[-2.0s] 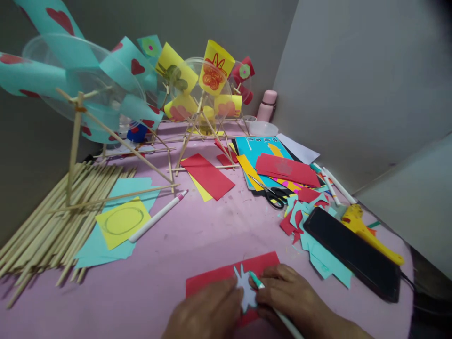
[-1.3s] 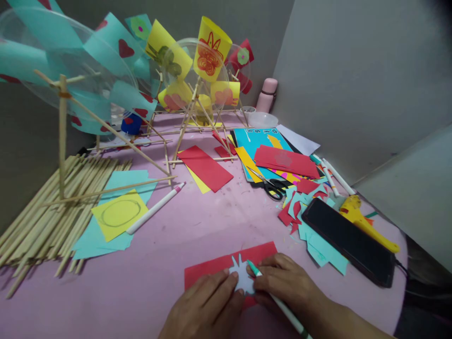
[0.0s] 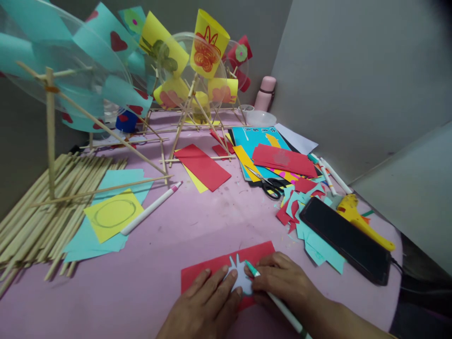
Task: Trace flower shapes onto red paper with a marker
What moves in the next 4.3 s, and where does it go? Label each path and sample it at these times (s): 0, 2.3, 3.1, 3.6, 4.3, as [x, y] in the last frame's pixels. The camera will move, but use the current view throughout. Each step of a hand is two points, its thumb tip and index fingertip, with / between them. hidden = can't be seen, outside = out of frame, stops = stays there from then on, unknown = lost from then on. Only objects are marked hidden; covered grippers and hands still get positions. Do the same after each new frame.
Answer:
white marker with green tip: [276, 300] [289, 254] [291, 265] [286, 271] [286, 272]
right hand: [254, 290]/[252, 295] [262, 252]/[267, 260] [265, 259]/[268, 268] [258, 263]/[265, 273] [258, 264]/[263, 273]

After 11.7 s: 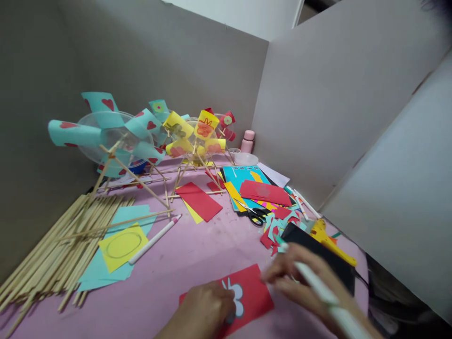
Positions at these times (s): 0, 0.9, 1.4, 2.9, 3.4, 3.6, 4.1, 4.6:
white marker with green tip: hidden [286, 196] [243, 264] [253, 261] stops
pale flower-shaped paper template: hidden [229, 298] [224, 287] [174, 238] stops
red rectangular paper sheet: hidden [234, 305] [227, 314] [229, 312] [229, 312] [229, 312] [232, 301] [229, 301]

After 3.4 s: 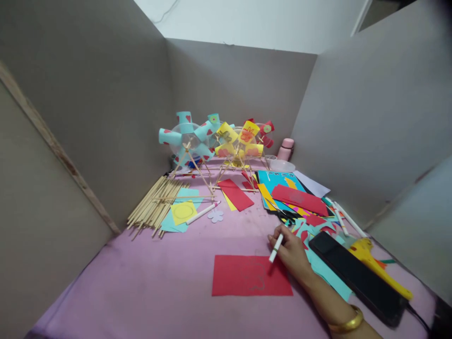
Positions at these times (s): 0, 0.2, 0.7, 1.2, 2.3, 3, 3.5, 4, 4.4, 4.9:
white marker with green tip: [277, 246] [276, 247] [278, 243] [277, 245] [291, 237] [290, 235] [302, 276] [282, 299] [295, 290] [290, 264]
red rectangular paper sheet: [251, 275] [251, 275] [255, 272] [252, 269] [249, 220] [249, 223] [248, 265] [245, 270] [249, 266] [249, 262]
right hand: [270, 238]/[277, 242] [270, 238]/[276, 242] [271, 234]/[278, 239] [267, 236]/[275, 241] [276, 219]/[279, 228] [276, 221]/[280, 224] [289, 268]/[289, 258] [267, 300]/[267, 273] [283, 283]/[279, 266] [272, 249]/[269, 261]

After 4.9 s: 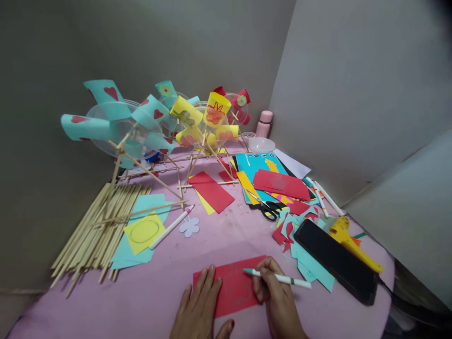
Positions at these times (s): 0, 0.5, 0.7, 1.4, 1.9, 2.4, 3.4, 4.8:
white marker with green tip: [278, 278] [285, 294] [285, 302] [258, 296] [261, 300] [257, 299] [260, 301] [255, 301]
left hand: [217, 313]/[220, 280] [229, 305]/[230, 277] [229, 307]/[228, 277] [226, 308]/[223, 297] [224, 307]/[224, 297] [225, 304]/[224, 295] [225, 306]/[224, 297] [222, 303]/[224, 292]
right hand: [258, 263]/[256, 276] [259, 278]/[263, 291] [259, 290]/[265, 306] [247, 285]/[248, 294] [247, 285]/[248, 295] [244, 284]/[244, 295] [248, 284]/[245, 294] [244, 286]/[240, 296]

